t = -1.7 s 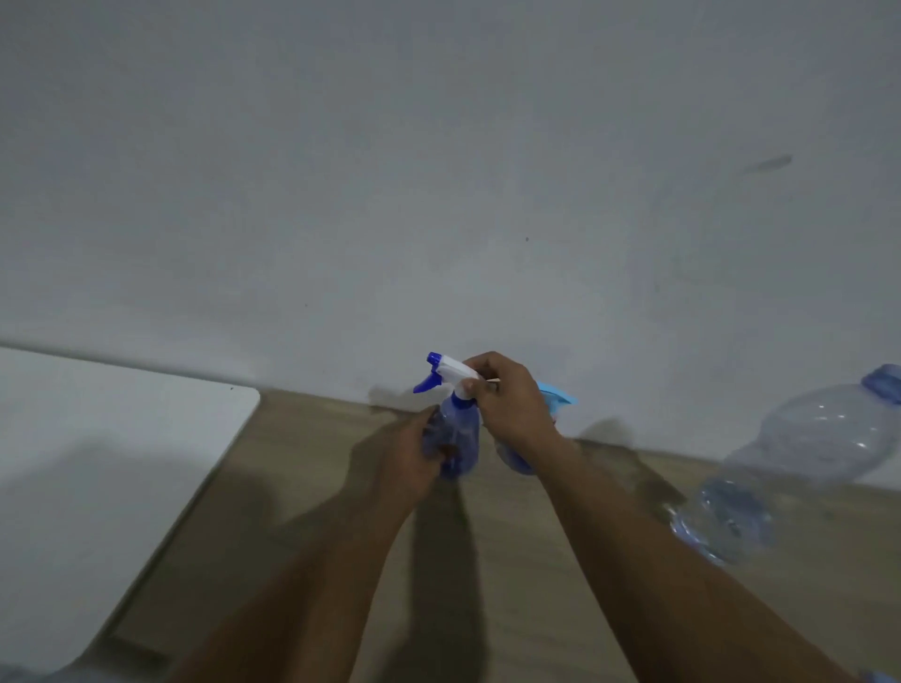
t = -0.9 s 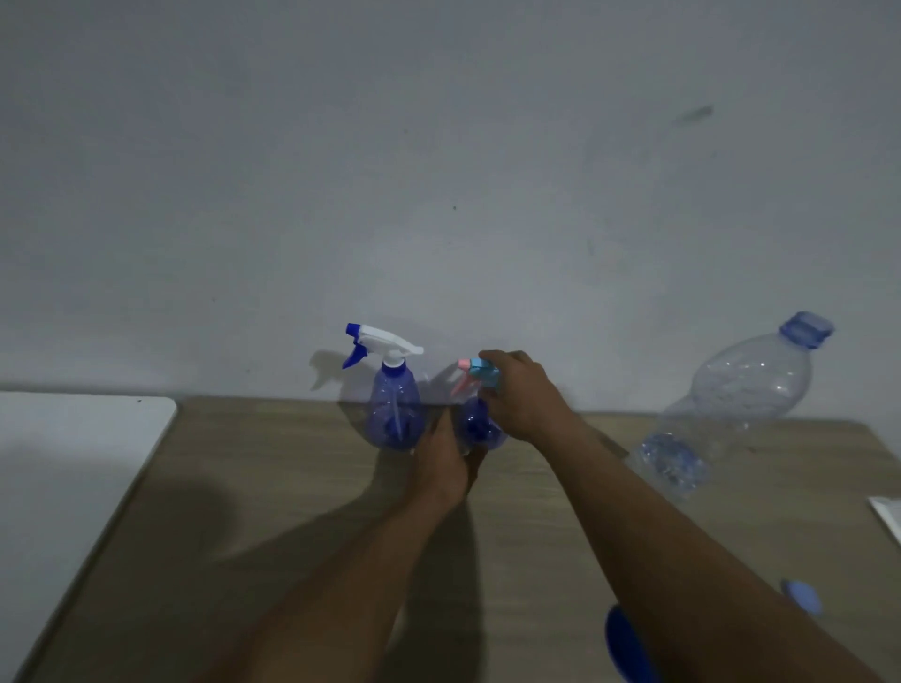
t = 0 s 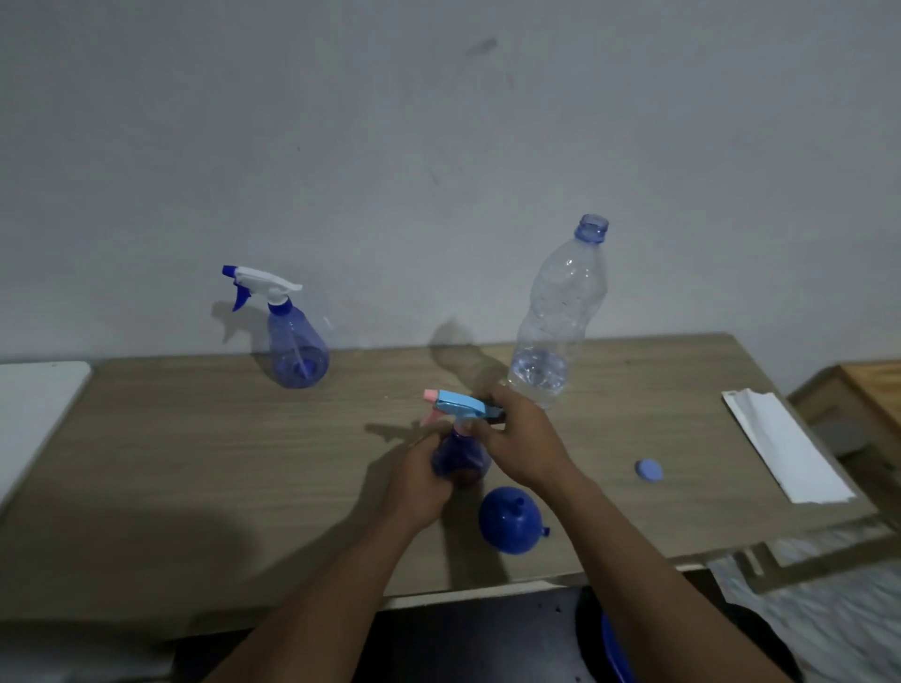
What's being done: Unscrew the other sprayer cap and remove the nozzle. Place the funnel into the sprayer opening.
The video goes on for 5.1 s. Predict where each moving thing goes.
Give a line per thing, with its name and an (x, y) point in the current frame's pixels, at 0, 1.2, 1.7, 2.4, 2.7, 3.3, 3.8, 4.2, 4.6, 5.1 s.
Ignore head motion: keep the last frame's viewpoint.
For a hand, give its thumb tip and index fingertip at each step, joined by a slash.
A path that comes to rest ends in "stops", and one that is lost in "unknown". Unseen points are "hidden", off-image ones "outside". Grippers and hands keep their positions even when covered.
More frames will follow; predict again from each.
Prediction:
light blue and pink spray nozzle with tube: (459, 406) (475, 418) (475, 413) (467, 415) (468, 411) (542, 316) (537, 453) (554, 460) stops
blue plastic funnel: (510, 520) (510, 520) (510, 520) (510, 520) (510, 520) (510, 520) (510, 520) (510, 522) (502, 506) (518, 412)
left hand: (470, 473)/(464, 447) (475, 471)/(469, 432) (476, 470)/(466, 428) (462, 469)/(460, 450) (464, 467)/(463, 448) (475, 472)/(465, 437) (474, 477)/(461, 433) stops
right hand: (463, 425)/(469, 411) (461, 430)/(461, 408) (461, 426)/(459, 410) (472, 451)/(471, 379) (450, 437)/(459, 378) (513, 337)/(532, 288) (530, 462)/(532, 437) (532, 521)/(511, 472) (507, 534)/(507, 472) (508, 437)/(522, 378)

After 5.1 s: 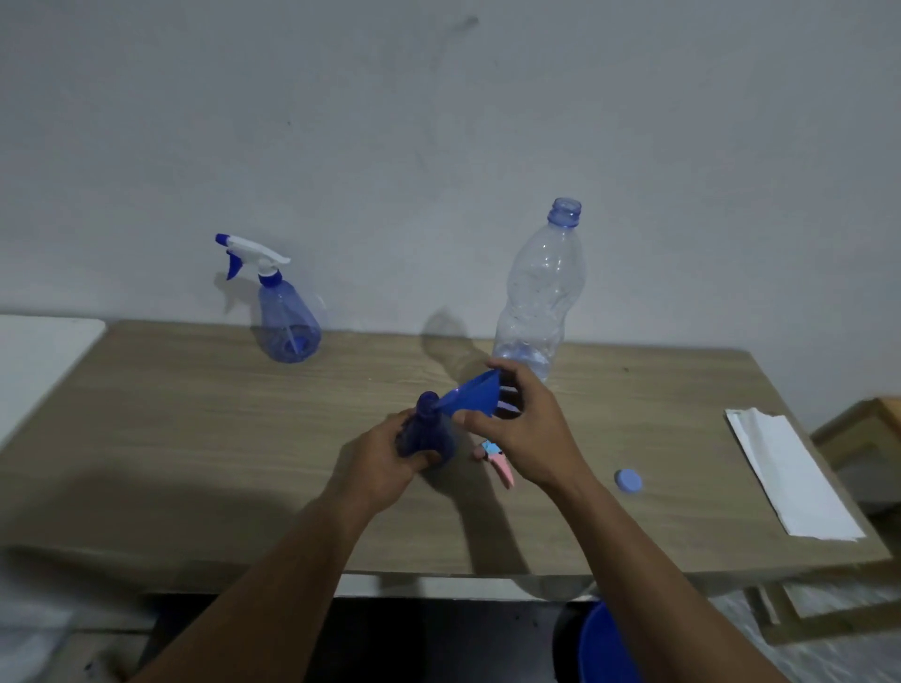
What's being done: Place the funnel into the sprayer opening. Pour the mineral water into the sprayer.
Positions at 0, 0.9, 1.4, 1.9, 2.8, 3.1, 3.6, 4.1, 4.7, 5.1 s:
blue plastic funnel: (476, 396) (427, 381) (424, 381) (425, 380) stops
large clear plastic water bottle: (541, 293) (541, 293) (541, 293) (525, 305) (561, 330) (592, 349) (600, 347) (606, 335) (530, 343) (508, 306)
left hand: (437, 459)/(425, 423) (426, 458)/(432, 423) (458, 432)/(370, 365) (456, 403)/(398, 349) (458, 398)/(431, 364) (458, 398)/(439, 361) (459, 398)/(437, 360) (459, 400)/(438, 359) (455, 401)/(433, 365) (458, 398)/(431, 357)
right hand: (458, 417)/(483, 362) (410, 419)/(452, 350) (513, 310)/(569, 263) (511, 285)/(571, 232) (519, 341)/(461, 286) (535, 360)/(473, 316) (536, 353)/(472, 322) (533, 352)/(467, 323) (509, 332)/(494, 257) (497, 290)/(536, 221)

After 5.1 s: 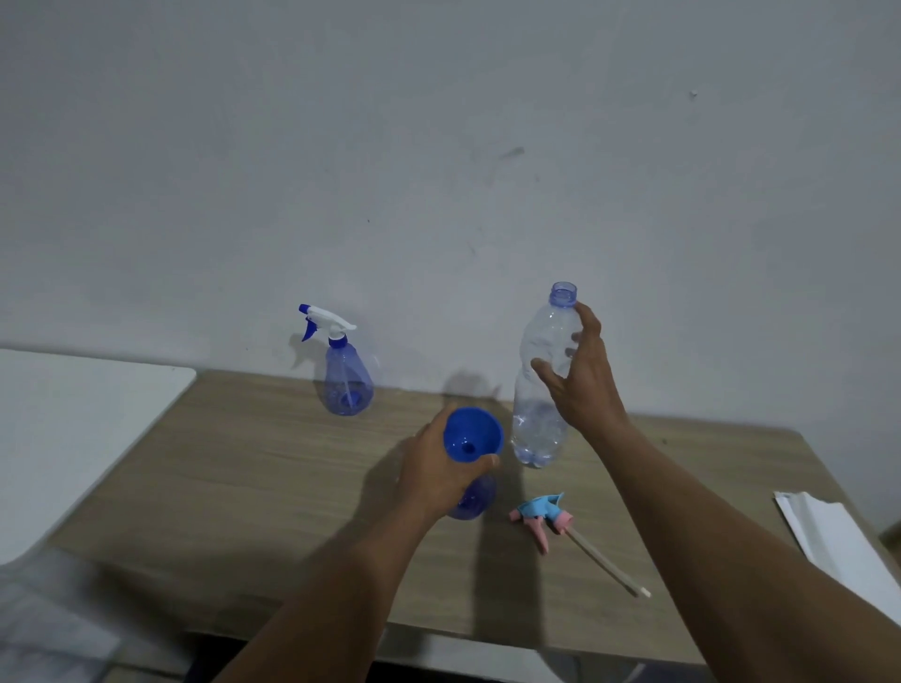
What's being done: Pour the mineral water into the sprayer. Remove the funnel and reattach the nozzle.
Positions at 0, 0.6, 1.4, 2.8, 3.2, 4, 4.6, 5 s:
light blue and pink spray nozzle with tube: (539, 510) (539, 510) (539, 510) (530, 509) (537, 447) (467, 424) (460, 434) (468, 430)
blue plastic funnel: (472, 435) (469, 435) (461, 430) (489, 570) stops
left hand: (497, 458)/(474, 420) (499, 467)/(433, 401) (467, 503)/(459, 478) (474, 499)/(470, 471) (472, 501)/(470, 472) (474, 501)/(469, 479) (469, 495)/(464, 472) (469, 495)/(469, 469)
right hand: (535, 362)/(570, 305) (539, 383)/(593, 340) (445, 457)/(451, 388) (531, 521)/(533, 480) (540, 460)/(542, 439) (463, 439)/(476, 423) (461, 453)/(464, 444) (458, 459)/(465, 448)

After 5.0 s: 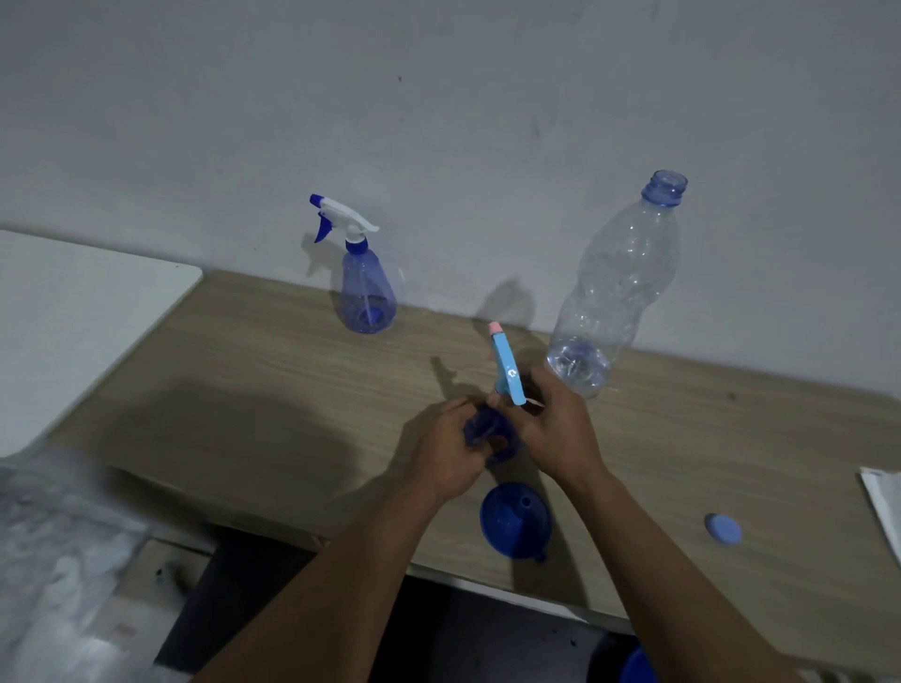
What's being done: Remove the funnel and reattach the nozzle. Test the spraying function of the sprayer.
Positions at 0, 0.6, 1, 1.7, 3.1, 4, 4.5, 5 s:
small round purple sprayer bottle: (491, 432) (485, 431) (486, 428) (480, 425) (427, 546) (422, 508) (428, 368) (451, 322)
light blue and pink spray nozzle with tube: (507, 366) (513, 369) (514, 368) (515, 369) (341, 430) (364, 376) (412, 283) (445, 265)
left hand: (500, 440)/(502, 410) (488, 443)/(490, 423) (491, 440)/(498, 411) (488, 445)/(497, 407) (236, 459)/(215, 425) (295, 479)/(299, 429) (408, 391)/(422, 358) (438, 337)/(444, 303)
right hand: (492, 399)/(501, 387) (491, 393)/(506, 391) (498, 393)/(505, 385) (494, 392)/(501, 389) (292, 441)/(341, 462) (342, 375)/(364, 410) (408, 289)/(403, 285) (458, 273)/(451, 263)

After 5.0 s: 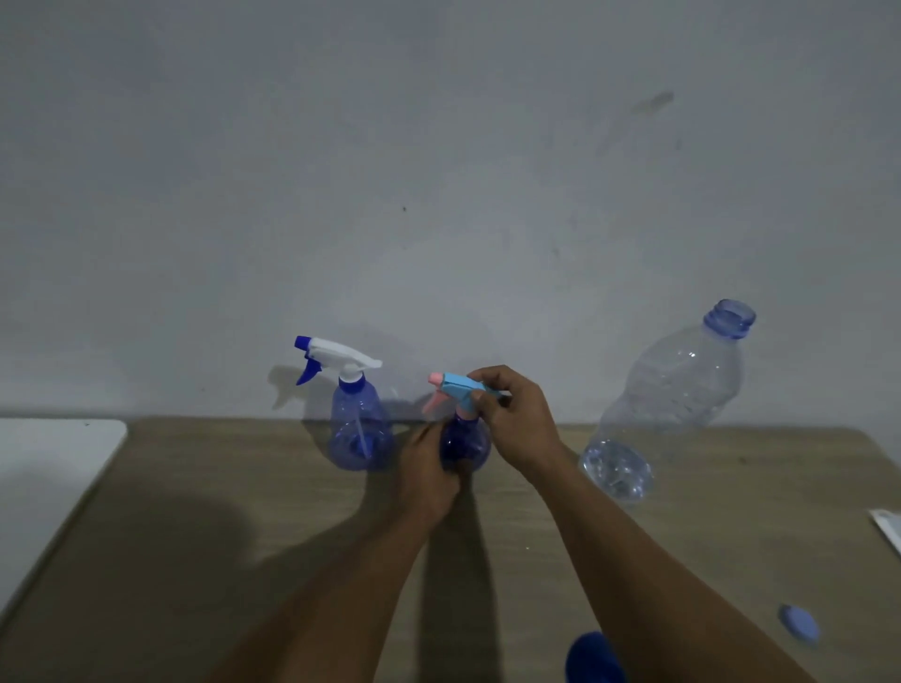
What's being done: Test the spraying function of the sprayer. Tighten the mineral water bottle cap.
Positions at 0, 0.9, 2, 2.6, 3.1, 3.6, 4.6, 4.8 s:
large clear plastic water bottle: (666, 401) (666, 401) (660, 423) (672, 433) (684, 435) (689, 432) (689, 423) (688, 424)
small light blue bottle cap: (800, 621) (800, 621) (797, 563) (776, 317) (767, 313) (751, 315) stops
left hand: (460, 465)/(456, 422) (501, 487)/(505, 446) (698, 457)/(630, 400) (705, 465)/(654, 405) (715, 447)/(670, 404) (720, 448)/(677, 401) (727, 439)/(670, 389) (724, 443)/(671, 393)
right hand: (477, 395)/(469, 386) (583, 511)/(596, 476) (799, 569)/(804, 581) (790, 321)/(750, 300) (746, 314)/(765, 318) (758, 324)/(718, 304) (762, 309)/(727, 288) (754, 315)/(738, 303)

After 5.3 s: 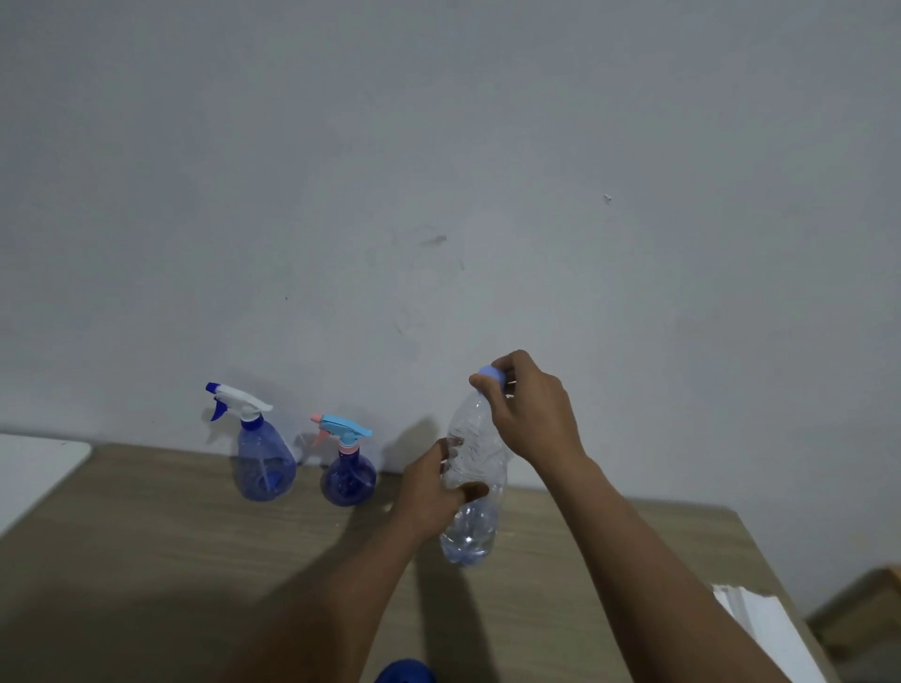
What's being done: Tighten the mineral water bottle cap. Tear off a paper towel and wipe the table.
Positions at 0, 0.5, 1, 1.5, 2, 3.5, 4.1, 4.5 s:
blue plastic funnel: (405, 672) (405, 672) (405, 672) (405, 672) outside (423, 498) stops
large clear plastic water bottle: (476, 468) (476, 470) (478, 465) (479, 460) (480, 457) (506, 435) (499, 441) (499, 441)
small light blue bottle cap: (491, 376) (495, 381) (499, 382) (495, 376) (498, 376) (527, 355) (521, 352) hidden
left hand: (489, 474)/(469, 445) (489, 482)/(470, 449) (492, 494)/(462, 451) (446, 618)/(422, 582) outside/(415, 664) (430, 502)/(414, 478) (591, 576)/(602, 549) (738, 626)/(757, 605)
right hand: (476, 375)/(495, 374) (483, 380)/(491, 383) (478, 395)/(508, 356) (471, 450)/(503, 368) (478, 450)/(509, 373) (484, 425)/(553, 367) (694, 651)/(733, 633) outside

